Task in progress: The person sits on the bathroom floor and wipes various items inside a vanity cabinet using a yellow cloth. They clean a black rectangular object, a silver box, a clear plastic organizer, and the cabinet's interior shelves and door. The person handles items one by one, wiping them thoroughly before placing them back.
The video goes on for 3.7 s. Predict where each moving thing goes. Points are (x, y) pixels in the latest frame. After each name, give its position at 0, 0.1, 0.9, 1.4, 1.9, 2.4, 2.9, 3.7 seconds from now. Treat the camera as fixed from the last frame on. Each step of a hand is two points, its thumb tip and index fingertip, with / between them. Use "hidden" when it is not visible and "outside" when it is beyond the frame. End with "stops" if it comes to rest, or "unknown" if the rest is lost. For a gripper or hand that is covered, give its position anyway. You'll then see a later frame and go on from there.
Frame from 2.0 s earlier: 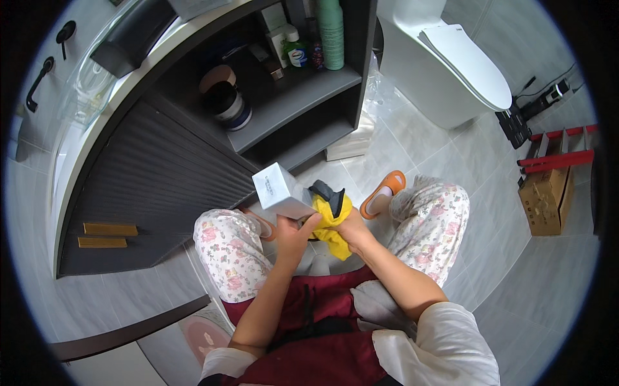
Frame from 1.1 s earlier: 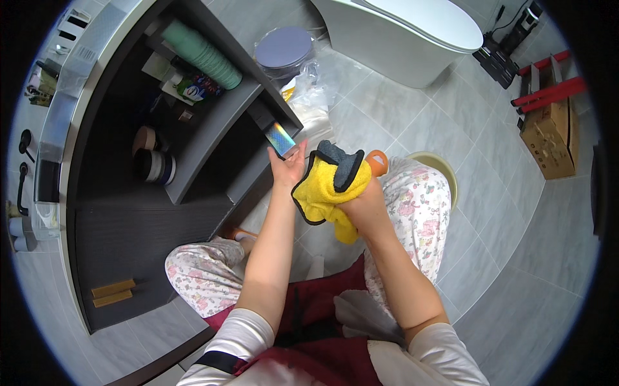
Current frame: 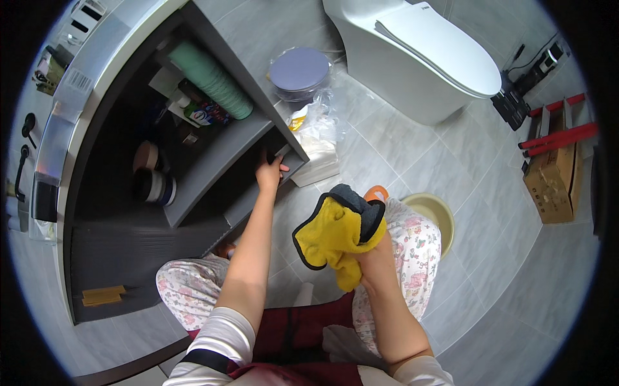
yellow and gray cleaning cloth: (339, 229) (337, 224) (311, 225) (296, 231) (263, 270) (276, 281) (362, 210) (344, 207)
silver holographic box: (53, 150) (53, 150) (53, 150) (66, 107) (96, 264) (264, 223) (321, 262) (296, 276)
left hand: (282, 157)/(265, 145) (278, 156)/(258, 144) (144, 209)/(117, 207) (72, 167)/(39, 135) (154, 332)/(100, 340) (270, 294)/(241, 285) (303, 320)/(290, 310) (300, 311)/(274, 275)
right hand: (339, 240)/(348, 212) (333, 238)/(343, 209) (308, 228)/(312, 204) (296, 234)/(299, 208) (285, 246)/(254, 235) (274, 283)/(268, 260) (376, 224)/(361, 197) (326, 215)/(345, 196)

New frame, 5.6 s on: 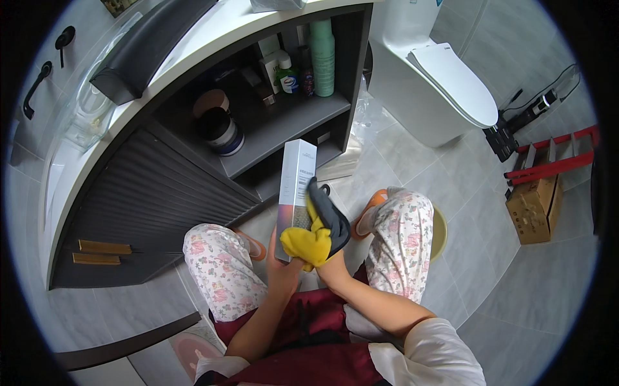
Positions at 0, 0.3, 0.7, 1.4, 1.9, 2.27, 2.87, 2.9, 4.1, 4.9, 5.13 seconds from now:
yellow and gray cleaning cloth: (317, 232) (355, 202) (384, 188) (317, 245) (328, 237) (337, 236) (345, 227) (345, 227) (343, 226) (344, 225) (350, 219)
silver holographic box: (295, 200) (337, 208) (355, 223) (298, 182) (284, 191) (309, 209) (329, 163) (328, 159) (313, 133) (311, 133) (313, 127)
left hand: (307, 253)/(284, 221) (328, 268)/(309, 232) (338, 279)/(333, 239) (300, 239)/(285, 218) (302, 243)/(286, 213) (321, 243)/(306, 219) (322, 177)/(327, 180) (321, 172)/(328, 177) (315, 138)/(305, 136) (310, 132)/(309, 136) (310, 135)/(306, 135)
right hand: (299, 237)/(312, 211) (349, 202)/(353, 189) (393, 176)/(377, 170) (302, 252)/(299, 218) (315, 238)/(312, 217) (329, 235)/(323, 225) (339, 230)/(339, 214) (339, 230)/(339, 214) (335, 233)/(336, 217) (338, 232)/(338, 215) (343, 225)/(343, 207)

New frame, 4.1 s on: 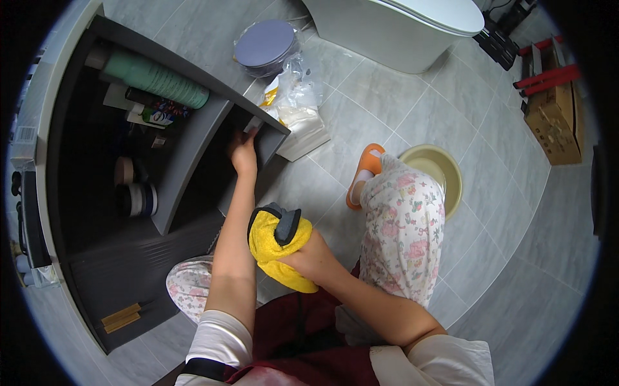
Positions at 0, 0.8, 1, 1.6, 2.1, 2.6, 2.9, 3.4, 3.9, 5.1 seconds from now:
yellow and gray cleaning cloth: (279, 241) (279, 239) (284, 230) (297, 222) (310, 238) (312, 269) (322, 244) (365, 207) (308, 210) (366, 208)
silver patterned holographic box: (27, 121) (27, 121) (27, 121) (27, 121) hidden (263, 240) (298, 231) (301, 259) (275, 237) (323, 254)
left hand: (254, 129)/(245, 132) (245, 126)/(248, 130) (249, 128)/(247, 128) (185, 220)/(177, 209) (45, 72)/(40, 87) (285, 319)/(220, 290) (300, 297)/(256, 269) (287, 318)/(252, 289) (276, 289)/(240, 268) (302, 310)/(287, 270)
right hand: (267, 254)/(269, 233) (271, 251)/(272, 228) (276, 241)/(274, 218) (300, 229)/(295, 201) (323, 205)/(289, 200) (304, 266)/(274, 245) (340, 233)/(296, 213) (387, 222)/(346, 170) (289, 227)/(290, 214) (414, 201)/(345, 164)

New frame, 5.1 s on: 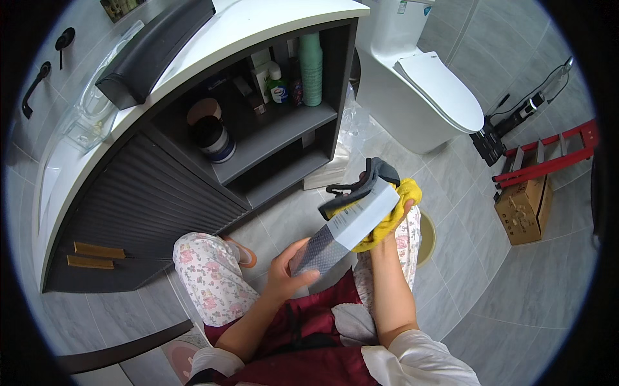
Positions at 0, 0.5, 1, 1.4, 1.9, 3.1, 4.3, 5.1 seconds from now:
yellow and gray cleaning cloth: (383, 205) (345, 219) (309, 246) (318, 223) (354, 232) (372, 211) (390, 215) (380, 214)
silver patterned holographic box: (346, 231) (325, 213) (298, 189) (269, 186) (280, 229) (347, 179) (298, 135) (298, 133)
left hand: (316, 274)/(312, 241) (288, 243)/(293, 224) (273, 228)/(260, 211) (291, 223)/(270, 203) (305, 243)/(288, 206) (335, 200)/(345, 193) (301, 139)/(287, 139) (299, 136)/(285, 132)
right hand: (412, 203)/(377, 177) (341, 216)/(331, 205) (285, 256)/(289, 237) (305, 231)/(313, 213) (343, 234)/(341, 211) (361, 202)/(381, 196) (386, 199)/(384, 198) (374, 199)/(373, 199)

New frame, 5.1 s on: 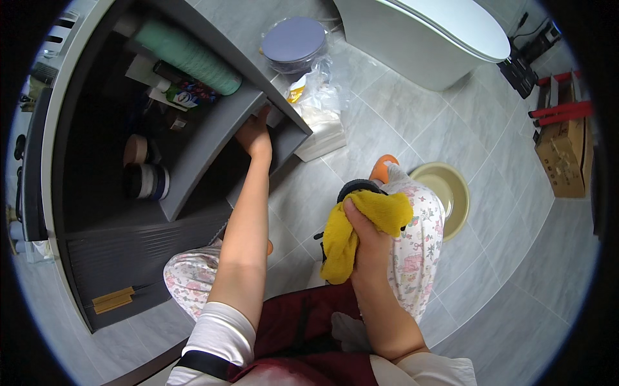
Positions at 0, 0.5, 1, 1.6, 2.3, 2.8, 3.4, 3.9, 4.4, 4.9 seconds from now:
yellow and gray cleaning cloth: (360, 220) (331, 223) (302, 245) (299, 252) (296, 251) (305, 274) (297, 278) (349, 241) (370, 229) (298, 289)
clear plastic package with white rings: (36, 236) (36, 236) (36, 236) (36, 236) (30, 251) (217, 292) (251, 228) (306, 274) (317, 269) (277, 236)
left hand: (270, 112)/(254, 112) (282, 147)/(260, 133) (192, 279)/(182, 268) unknown
right hand: (345, 204)/(352, 195) (356, 210)/(341, 189) (291, 252)/(295, 228) (287, 263)/(290, 239) (284, 258)/(288, 236) (335, 254)/(286, 231) (287, 293)/(284, 269) (340, 247)/(347, 213) (380, 215)/(354, 201) (280, 298)/(279, 275)

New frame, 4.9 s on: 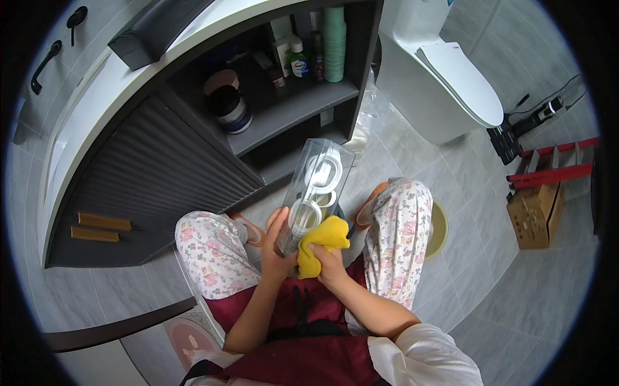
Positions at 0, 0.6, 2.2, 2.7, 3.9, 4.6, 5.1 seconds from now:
yellow and gray cleaning cloth: (323, 241) (378, 203) (370, 204) (370, 206) (361, 210) (368, 203) (331, 225)
clear plastic package with white rings: (314, 196) (333, 231) (335, 232) (338, 234) (322, 239) (332, 240) (302, 184)
left hand: (305, 244)/(284, 209) (314, 278)/(311, 235) (314, 262)/(312, 226) (328, 247)/(317, 218) (304, 225)/(333, 234) (332, 246)/(327, 222) (298, 188)/(298, 181)
right hand: (306, 246)/(307, 229) (380, 207)/(378, 190) (375, 210)/(368, 196) (378, 189)/(368, 184) (369, 197)/(352, 190) (371, 185)/(360, 183) (326, 215)/(322, 207)

